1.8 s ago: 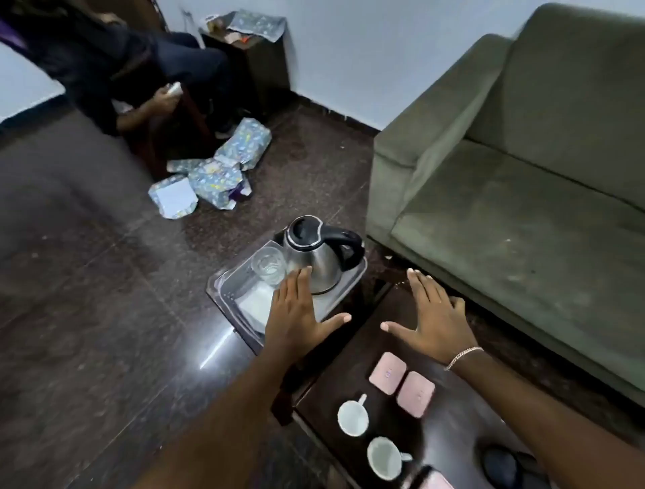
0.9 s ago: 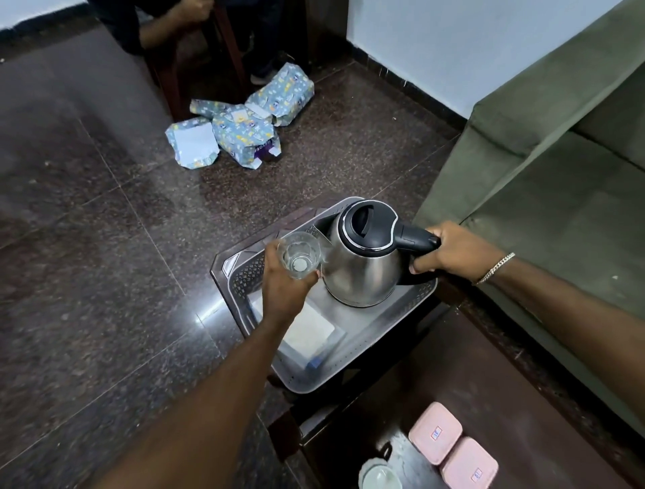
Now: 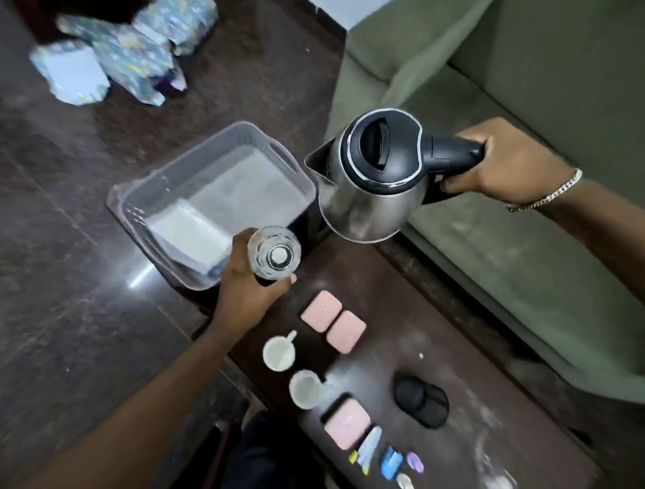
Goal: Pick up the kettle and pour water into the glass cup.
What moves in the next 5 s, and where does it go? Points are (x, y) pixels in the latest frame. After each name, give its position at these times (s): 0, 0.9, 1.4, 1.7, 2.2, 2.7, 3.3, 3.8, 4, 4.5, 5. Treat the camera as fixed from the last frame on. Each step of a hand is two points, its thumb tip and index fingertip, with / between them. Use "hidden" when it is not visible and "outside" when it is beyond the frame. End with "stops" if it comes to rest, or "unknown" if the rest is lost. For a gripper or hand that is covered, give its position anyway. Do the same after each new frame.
steel electric kettle: (375, 174) (476, 373) (475, 384) (475, 387) (479, 385) (481, 389) (481, 386) (479, 387) (479, 388) (479, 382) (497, 370)
clear drinking glass: (274, 253) (401, 373) (395, 372) (396, 372) (399, 372) (398, 371) stops
left hand: (295, 280)/(264, 234) (399, 392)/(391, 350) (391, 392)/(387, 348) (393, 393)/(388, 350) (398, 394)/(392, 349) (398, 395)/(393, 350) (398, 395)/(393, 350) (399, 394)/(393, 350) (398, 394)/(392, 350) (397, 397)/(388, 347) (429, 404)/(398, 343)
right hand: (442, 193)/(450, 177) (520, 368)/(526, 358) (505, 374)/(512, 366) (502, 378)/(510, 372) (501, 378)/(507, 368) (497, 381)/(505, 372) (492, 380)/(502, 368) (491, 380)/(504, 373) (500, 381)/(510, 376) (535, 391)/(545, 385) (556, 394)/(562, 379)

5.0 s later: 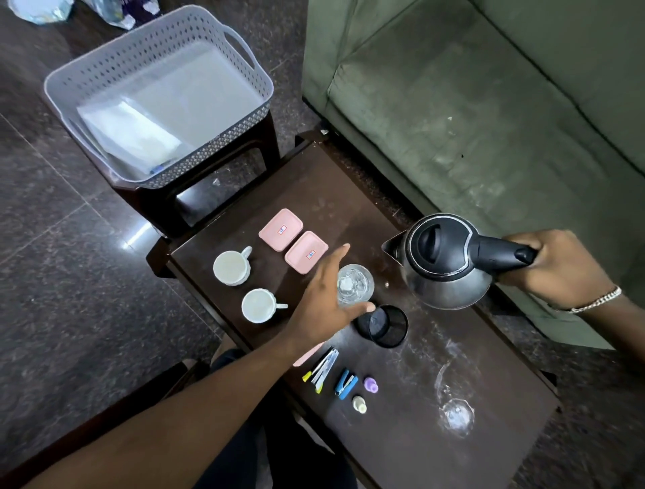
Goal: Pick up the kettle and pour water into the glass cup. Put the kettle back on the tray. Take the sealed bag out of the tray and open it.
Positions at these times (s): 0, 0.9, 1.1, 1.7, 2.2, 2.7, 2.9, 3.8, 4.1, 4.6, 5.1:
steel electric kettle: (444, 260) (283, 96) (239, 43) (196, 39) (202, 55) (195, 49) stops
clear zip bag with blue seal: (133, 136) (133, 136) (133, 136) (133, 136) (133, 136) (133, 136) (133, 136) (113, 97) (141, 95) (261, 141) (344, 188)
white tissue paper: (136, 135) (136, 135) (136, 135) (136, 135) (136, 135) (136, 135) (136, 135) (115, 99) (149, 97) (266, 141) (342, 199)
left hand: (374, 305)/(347, 245) (270, 163)/(219, 80) (228, 113)/(172, 28) (191, 83)/(138, 21) (195, 93)/(152, 44) (174, 116)/(141, 60) (140, 129)/(109, 81) (112, 54)/(109, 81) (129, 60)/(127, 81) (215, 96)/(204, 110) (327, 157)/(323, 149)
right hand: (504, 282)/(513, 267) (342, 127)/(354, 111) (297, 70)/(309, 50) (243, 54)/(239, 40) (244, 63)/(242, 52) (247, 58)/(233, 8) (208, 57)/outside (133, 117)/(125, 101) (144, 94)/(139, 90) (281, 140)/(311, 114) (355, 182)/(370, 163)

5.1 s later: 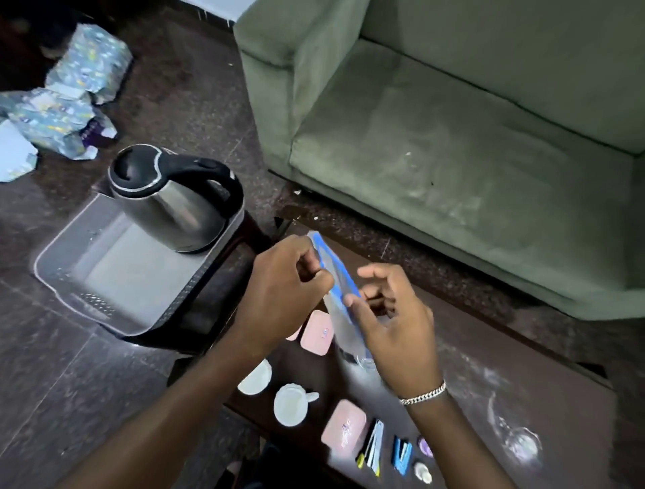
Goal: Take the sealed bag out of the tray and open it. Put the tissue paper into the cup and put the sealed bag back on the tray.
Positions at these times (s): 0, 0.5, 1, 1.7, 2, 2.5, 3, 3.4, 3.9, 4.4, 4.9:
clear zip bag with blue seal: (341, 297) (428, 312) (472, 313) (428, 300) (415, 311) (426, 332) (412, 322) (408, 338) (445, 355) (528, 383) (564, 370)
white tissue paper: (343, 308) (420, 314) (451, 303) (409, 307) (430, 312) (446, 333) (515, 350) (475, 401) (434, 386) stops
left hand: (317, 276)/(311, 276) (373, 310)/(395, 279) (438, 372)/(467, 329) (389, 326)/(405, 299) (374, 320)/(392, 282) (376, 325)/(396, 292) (353, 319)/(368, 286) (353, 314)/(371, 286) (381, 320)/(399, 296) (413, 329)/(454, 317) (495, 365)/(455, 233)
right hand: (350, 295)/(358, 278) (430, 324)/(430, 309) (419, 328)/(421, 320) (393, 318)/(405, 332) (415, 319)/(424, 313) (445, 319)/(444, 304) (543, 351)/(539, 344) (494, 407)/(502, 419) (452, 394)/(450, 392) (427, 437)/(469, 358) (575, 355)/(548, 341)

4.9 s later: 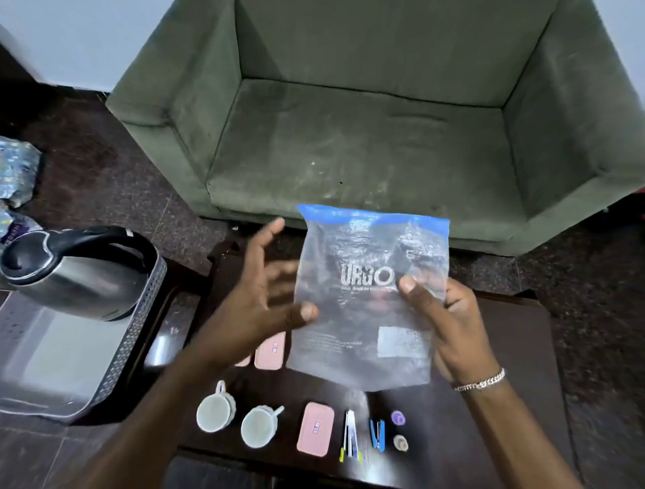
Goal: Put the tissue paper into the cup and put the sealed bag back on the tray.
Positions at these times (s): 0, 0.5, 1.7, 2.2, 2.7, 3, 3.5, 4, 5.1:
clear zip bag with blue seal: (369, 297) (381, 298) (362, 350) (266, 329) (88, 357) (41, 368) (66, 368) (66, 366) (55, 368)
left hand: (321, 312)/(284, 221) (346, 312)/(347, 270) (348, 300)/(349, 311) (197, 309)/(208, 307) (60, 371)/(55, 326) (17, 385)/(20, 341) (37, 383)/(56, 338) (33, 373)/(44, 348) (190, 398)/(183, 369)
right hand: (403, 284)/(392, 280) (420, 300)/(452, 250) (347, 351)/(358, 322) (291, 321)/(290, 291) (130, 361)/(116, 334) (87, 371)/(81, 357) (94, 371)/(94, 368) (85, 364)/(92, 360) (239, 401)/(243, 385)

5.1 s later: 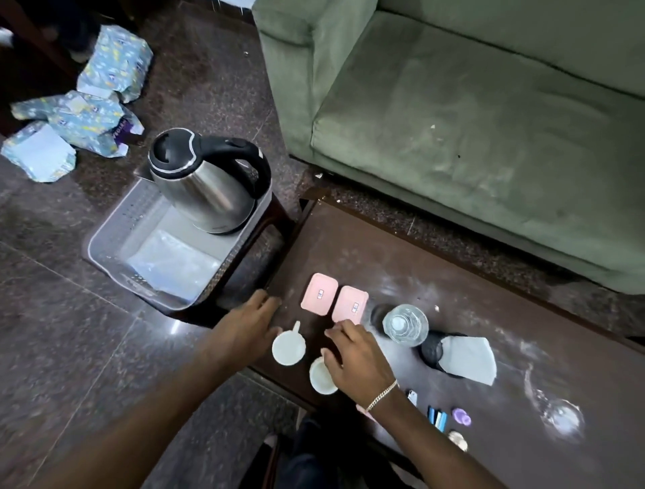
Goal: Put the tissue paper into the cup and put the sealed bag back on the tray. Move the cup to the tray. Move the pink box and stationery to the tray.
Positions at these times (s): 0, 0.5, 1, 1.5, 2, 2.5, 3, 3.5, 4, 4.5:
white teacup: (288, 347) (296, 348) (253, 311) (153, 222) (166, 206) stops
white teacup: (324, 376) (324, 377) (293, 339) (185, 233) (206, 240) (211, 242) stops
pink lidded box: (319, 293) (319, 293) (319, 293) (319, 293) (319, 293) (319, 293) (319, 293) (322, 296) (323, 300) (223, 264)
pink lidded box: (350, 305) (350, 305) (350, 305) (350, 305) (350, 305) (350, 305) (350, 305) (347, 307) (345, 307) (267, 285)
left hand: (279, 331)/(275, 302) (297, 371)/(291, 337) (262, 330)/(245, 298) (168, 240)/(144, 208) (173, 222)/(162, 196) (172, 223)/(159, 190) (216, 244)/(200, 229) (314, 320)/(324, 267) (307, 309)/(329, 273) (200, 292)/(220, 232)
right hand: (326, 351)/(328, 336) (316, 412)/(327, 369) (294, 368)/(296, 324) (191, 260)/(193, 221) (206, 265)/(208, 229) (209, 262)/(218, 252) (250, 268)/(263, 252) (345, 336)/(356, 297) (349, 326)/(353, 285) (262, 317)/(279, 262)

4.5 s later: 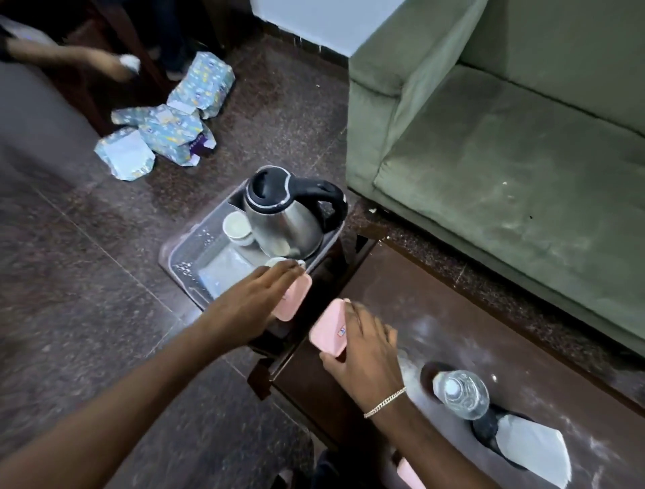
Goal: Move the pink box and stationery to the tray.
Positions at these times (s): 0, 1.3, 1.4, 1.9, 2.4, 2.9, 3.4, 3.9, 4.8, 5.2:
pink lidded box: (290, 296) (211, 262) (209, 261) (206, 250) stops
pink lidded box: (332, 327) (250, 298) stops
pink lidded box: (409, 474) (409, 474) (409, 474) (409, 474) (409, 474) (427, 471) (379, 413) (235, 283) (229, 279) (228, 279)
bunch of pens with yellow tips: outside outside outside outside outside outside (422, 462) (281, 332) (251, 286) (248, 297)
left hand: (269, 322)/(297, 268) (193, 271)/(230, 249) (190, 266)/(229, 246) (255, 318)/(277, 278) (392, 461)/(410, 406) outside/(440, 443) (365, 433)/(393, 382) (225, 311)/(251, 258) (207, 303)/(245, 260) (212, 301)/(247, 256)
right hand: (325, 360)/(347, 306) (240, 317)/(244, 309) (238, 317)/(242, 308) (306, 349)/(311, 321) (446, 471)/(451, 453) outside/(456, 465) (418, 462)/(427, 438) (279, 326)/(291, 309) (246, 286)/(254, 275) (251, 288)/(256, 271)

